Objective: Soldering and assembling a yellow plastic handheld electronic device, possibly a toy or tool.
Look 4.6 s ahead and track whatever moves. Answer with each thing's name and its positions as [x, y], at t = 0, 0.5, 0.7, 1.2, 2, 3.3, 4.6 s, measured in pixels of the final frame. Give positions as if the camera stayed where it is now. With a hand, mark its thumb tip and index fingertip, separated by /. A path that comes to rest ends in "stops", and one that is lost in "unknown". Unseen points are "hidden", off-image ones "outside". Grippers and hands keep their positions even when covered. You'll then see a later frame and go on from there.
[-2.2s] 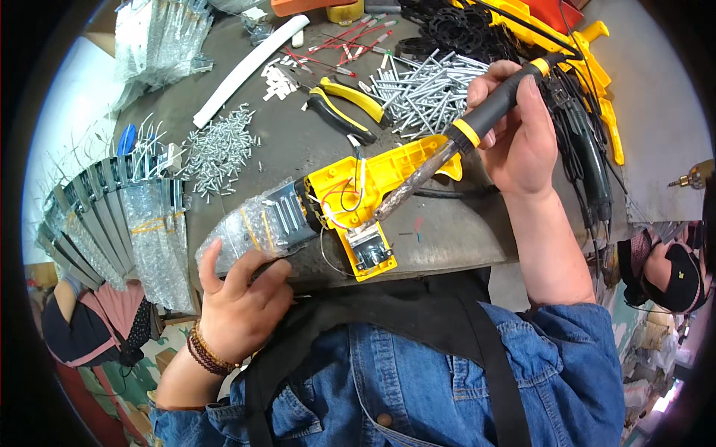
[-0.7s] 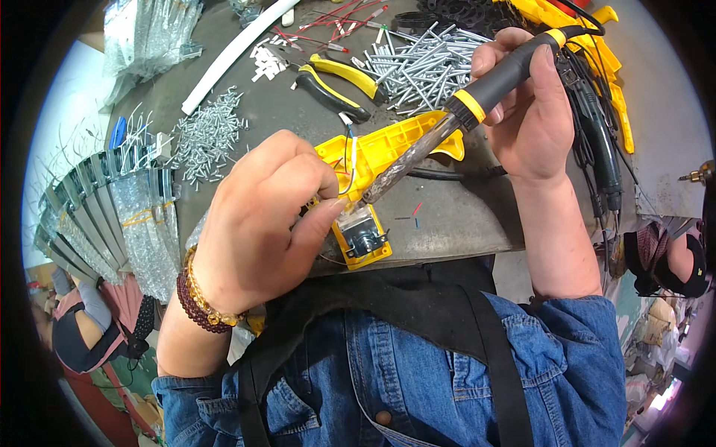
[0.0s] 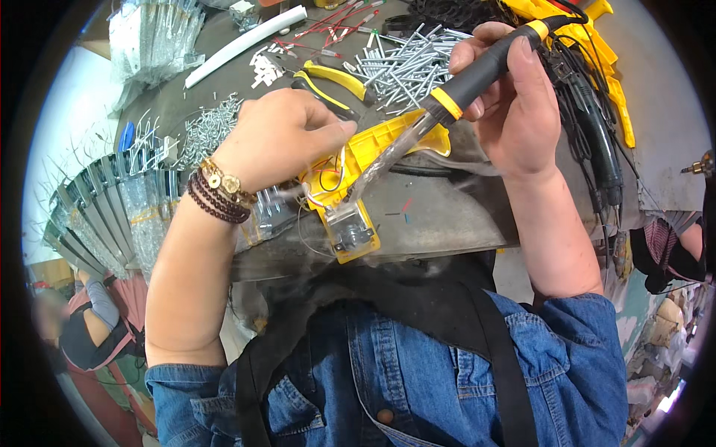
left hand: [335, 128]/[318, 128] [326, 126]/[305, 134] [320, 122]/[315, 116] [345, 125]/[334, 119] [324, 95]/[321, 75] [331, 114]/[314, 79] [331, 118]/[336, 106]

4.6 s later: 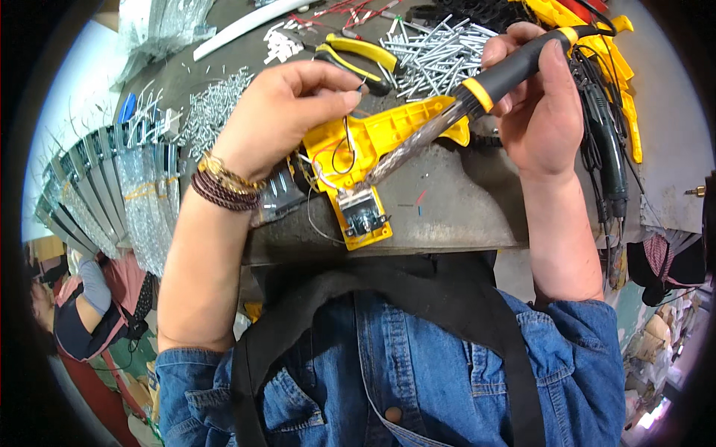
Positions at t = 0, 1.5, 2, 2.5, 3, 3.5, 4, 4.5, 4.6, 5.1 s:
black and yellow soldering iron: [475, 96] [489, 99] [480, 96] [478, 98] [481, 97] [549, 81] outside hidden hidden hidden
open yellow tool housing with bubble-wrapped blade: [342, 153] [342, 153] [342, 153] [342, 153] [342, 153] [342, 153] [342, 153] [342, 153] [342, 153] [359, 159]
small metal thermostat switch: [361, 213] [361, 213] [361, 213] [361, 213] [361, 213] [361, 213] [361, 213] [361, 213] [361, 213] [363, 230]
left hand: [348, 101]/[353, 89] [351, 182]/[354, 163] [343, 192]/[343, 176] [336, 193]/[338, 181] [335, 193]/[336, 187] [339, 194]/[341, 189] [348, 202]/[351, 194] [342, 198]/[350, 192] [342, 198]/[350, 194] [338, 200]/[345, 198]
right hand: [555, 48]/[502, 27] [569, 50]/[517, 27] [559, 44]/[517, 31] [555, 50]/[504, 29] [558, 50]/[508, 32] [625, 60]/[584, 30] outside [426, 193]/[421, 171] [403, 245]/[402, 218] [386, 260]/[374, 246]

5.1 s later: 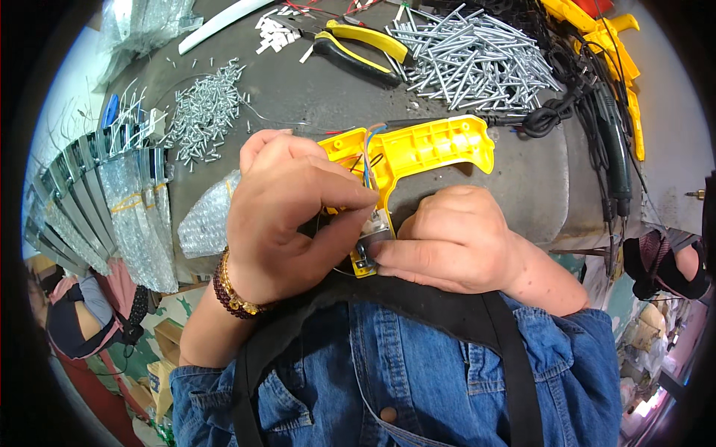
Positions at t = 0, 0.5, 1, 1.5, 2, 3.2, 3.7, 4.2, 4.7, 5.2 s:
open yellow tool housing with bubble-wrapped blade: [367, 159] [364, 158] [365, 158] [361, 158] [358, 160] [381, 149] [410, 146] [411, 139] [371, 150] [362, 153]
small metal thermostat switch: [375, 238] [372, 238] [373, 237] [369, 238] [368, 237] [371, 231] [376, 235] [377, 229] [365, 224] [358, 228]
left hand: [346, 205]/[356, 205] [346, 210]/[354, 208] [347, 213]/[354, 211] [346, 214]/[352, 210] [345, 221]/[352, 218] [350, 193]/[355, 177] [360, 185]/[361, 165] [359, 192]/[353, 182] [334, 213]/[333, 189] [335, 221]/[323, 190]
right hand: [398, 267]/[386, 255] [401, 267]/[384, 257] [393, 268]/[386, 256] [397, 267]/[381, 259] [392, 266]/[383, 255] [386, 261]/[384, 251] [389, 259]/[380, 240] [391, 253]/[386, 235] [386, 254]/[378, 245] [381, 255]/[375, 245]

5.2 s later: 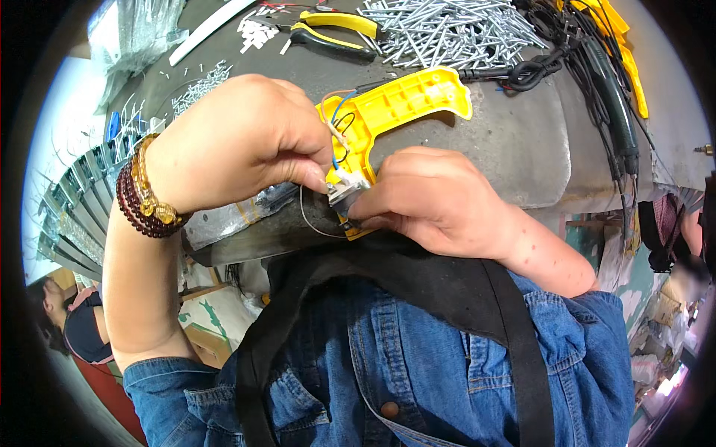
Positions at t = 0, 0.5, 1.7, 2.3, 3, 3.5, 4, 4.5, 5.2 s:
open yellow tool housing with bubble-wrapped blade: [349, 129] [339, 131] [341, 129] [337, 129] [336, 133] [341, 126] [324, 142] [320, 135] [310, 149]
small metal thermostat switch: [346, 197] [342, 197] [341, 197] [340, 196] [344, 197] [352, 196] [350, 205] [348, 206] [353, 218]
left hand: [321, 192]/[307, 164] [299, 184]/[300, 165] [306, 192]/[309, 179] [299, 183]/[299, 168] [297, 187]/[294, 179] [314, 175]/[313, 166] [346, 241]/[310, 189] [347, 215]/[327, 149] [355, 227]/[336, 166]
right hand: [373, 224]/[364, 212] [363, 231]/[360, 213] [358, 230]/[362, 214] [359, 233]/[366, 214] [359, 230]/[368, 216] [365, 229]/[366, 212] [363, 232]/[378, 207] [339, 151]/[346, 137] [331, 143]/[326, 134]

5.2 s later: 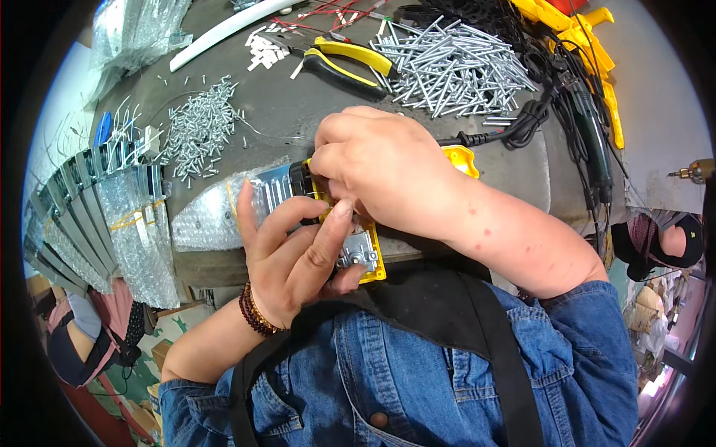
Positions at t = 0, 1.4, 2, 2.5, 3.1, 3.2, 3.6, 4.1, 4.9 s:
open yellow tool housing with bubble-wrapped blade: [318, 182] [340, 182] [354, 161] [352, 174] [350, 172] [344, 171] [344, 174] [346, 174] [328, 231]
yellow plastic housing cover: hidden hidden hidden [602, 91] hidden [653, 123] [550, 296] [587, 156] [365, 191]
bundled black power cord: [524, 123] [533, 120] [528, 137] [518, 122] stops
left hand: [356, 258]/[346, 201] [335, 252]/[343, 202] [356, 248]/[348, 178] [347, 250]/[331, 185] [352, 241]/[362, 191] [348, 234]/[359, 189] [348, 234]/[358, 189] [351, 235]/[359, 188] [331, 250]/[336, 148]
right hand: [336, 176]/[331, 167] [428, 187]/[416, 164] [392, 218]/[390, 201] [606, 75]/[609, 68] unknown

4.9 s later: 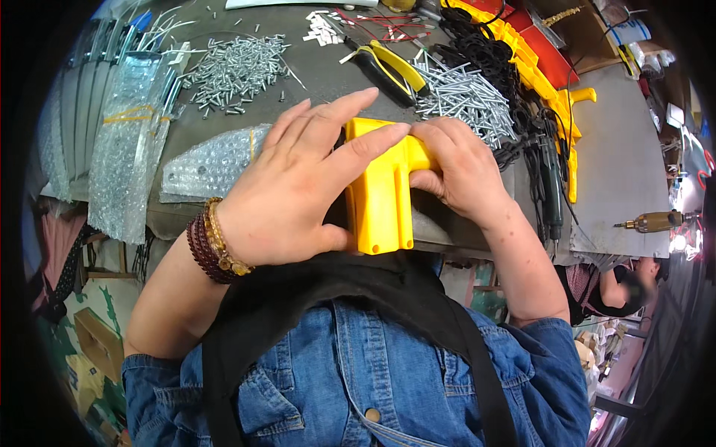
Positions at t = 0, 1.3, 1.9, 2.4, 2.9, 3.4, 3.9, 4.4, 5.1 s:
open yellow tool housing with bubble-wrapped blade: [351, 196] [345, 209] [348, 195] [352, 192] [350, 223] [229, 156] [254, 147] [280, 143] [280, 143]
yellow plastic housing cover: [386, 173] [382, 176] [386, 176] [381, 175] [376, 171] [386, 162] [404, 174] stops
long silver screw: hidden hidden hidden hidden hidden hidden hidden [520, 128] [457, 184]
left hand: [337, 220]/[396, 123] [346, 220]/[395, 135] [353, 213]/[379, 80] [342, 206]/[383, 89] [362, 169]/[363, 117] [393, 167]/[416, 91] [397, 182]/[433, 133] [419, 192]/[447, 151] [426, 95]/[429, 89]
right hand: [401, 184]/[416, 132] [405, 268]/[410, 122] [409, 264]/[413, 118] [404, 263]/[405, 120] [398, 232]/[393, 121] [401, 120]/[412, 133] [493, 135]/[493, 123] [524, 123]/[522, 114] [444, 192]/[443, 178]

